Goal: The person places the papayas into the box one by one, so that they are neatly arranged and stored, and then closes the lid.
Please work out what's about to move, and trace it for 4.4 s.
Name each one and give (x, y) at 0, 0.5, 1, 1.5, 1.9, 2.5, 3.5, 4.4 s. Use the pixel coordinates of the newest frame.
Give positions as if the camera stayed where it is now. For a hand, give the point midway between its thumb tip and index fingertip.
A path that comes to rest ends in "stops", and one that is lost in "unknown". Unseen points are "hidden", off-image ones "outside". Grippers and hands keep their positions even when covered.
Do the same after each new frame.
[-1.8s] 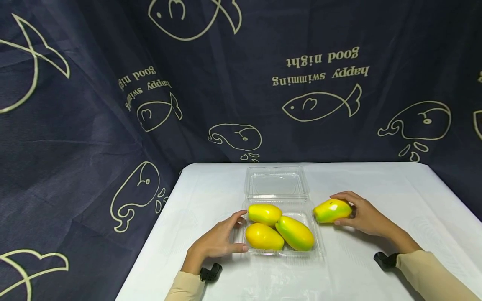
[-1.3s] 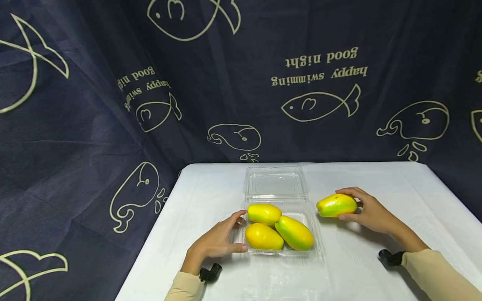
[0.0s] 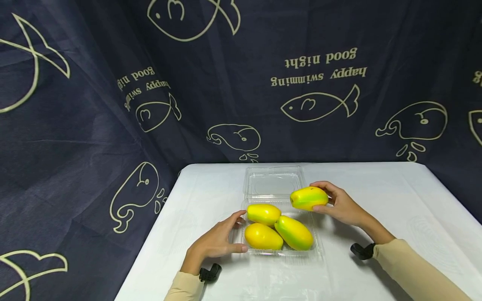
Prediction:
yellow-green papaya: (309, 198) (297, 202) (292, 204) stops
right hand: (314, 198) (302, 201) (295, 204) (293, 205) (293, 207) (294, 210) stops

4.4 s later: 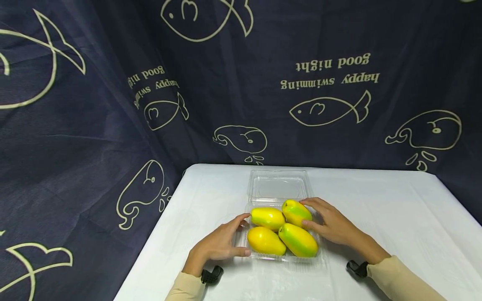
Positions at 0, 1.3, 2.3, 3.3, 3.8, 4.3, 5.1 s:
right hand: (302, 214) (312, 197) (312, 198) (315, 199) (315, 201) (317, 205) (321, 212)

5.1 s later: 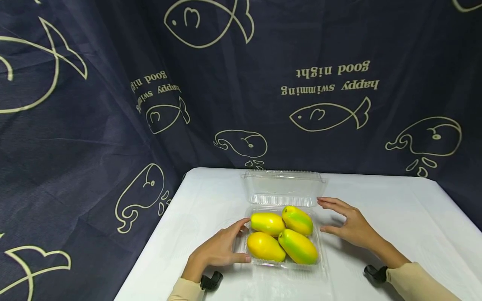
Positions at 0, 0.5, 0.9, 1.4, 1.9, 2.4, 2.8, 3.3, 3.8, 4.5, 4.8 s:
clear plastic clamshell box: (282, 220) (282, 224) (283, 226) (283, 230) (282, 231) stops
left hand: (251, 239) (252, 239) (252, 239) (252, 238) (239, 236) (240, 237) (243, 240) (243, 244) (242, 248) stops
right hand: (321, 218) (324, 230) (327, 230) (329, 239) (329, 243) (332, 246) (334, 250) (333, 252) (331, 258) (331, 261) (329, 262)

